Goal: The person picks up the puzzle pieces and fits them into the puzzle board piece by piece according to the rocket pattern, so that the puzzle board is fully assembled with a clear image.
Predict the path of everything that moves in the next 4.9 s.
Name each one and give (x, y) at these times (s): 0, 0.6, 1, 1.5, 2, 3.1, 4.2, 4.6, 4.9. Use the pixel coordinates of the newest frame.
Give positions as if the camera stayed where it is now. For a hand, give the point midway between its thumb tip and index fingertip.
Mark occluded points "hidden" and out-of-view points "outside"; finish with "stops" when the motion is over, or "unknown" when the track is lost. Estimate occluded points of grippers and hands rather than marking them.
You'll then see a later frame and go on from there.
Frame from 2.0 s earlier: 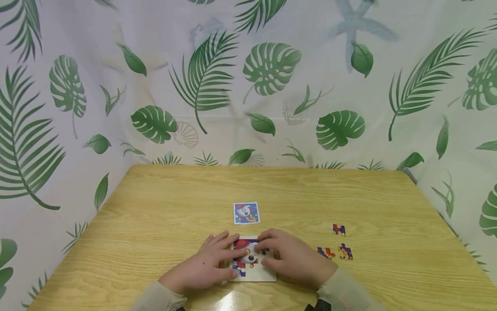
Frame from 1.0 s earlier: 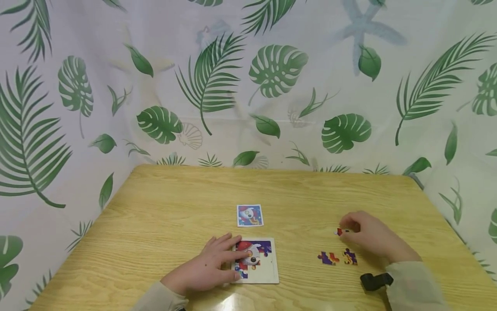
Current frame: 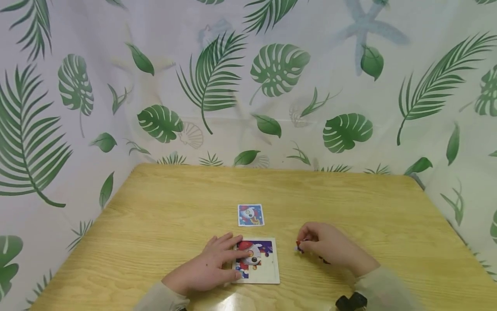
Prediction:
red and purple puzzle piece: (301, 247) (265, 256) stops
right hand: (302, 236) (271, 246) (273, 244) (273, 244) (269, 249) (276, 247) (325, 250) stops

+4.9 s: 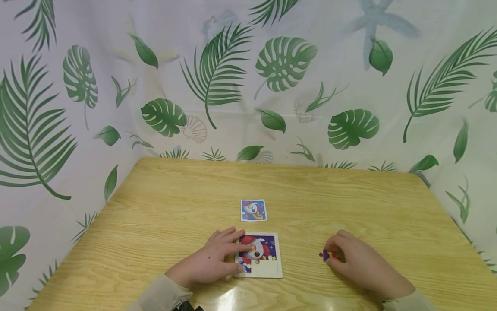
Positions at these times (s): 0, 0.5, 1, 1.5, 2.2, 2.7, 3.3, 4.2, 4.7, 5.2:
purple and orange-red puzzle piece: (329, 256) (330, 254) (315, 255) (280, 261) (258, 266) stops
left hand: (257, 249) (257, 249) (257, 249) (257, 248) (257, 249) (258, 255) (258, 259) (258, 257) (257, 254) (257, 251)
right hand: (326, 248) (327, 247) (311, 248) (279, 254) (261, 258) (269, 257) (269, 258) (270, 257) (313, 239) (347, 238)

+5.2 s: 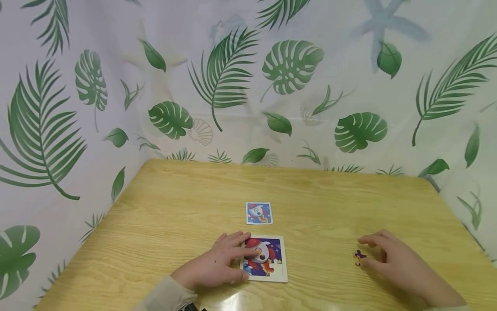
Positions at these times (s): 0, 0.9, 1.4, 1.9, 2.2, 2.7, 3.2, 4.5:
yellow and purple puzzle piece: (360, 257) (361, 258) (359, 255) (355, 255) (337, 257) (294, 264) (274, 269) (274, 271)
left hand: (262, 255) (263, 256) (261, 253) (260, 255) (261, 254) (262, 253) (263, 254) (271, 266)
right hand: (354, 243) (357, 248) (355, 247) (351, 249) (338, 252) (299, 258) (282, 260) (283, 262)

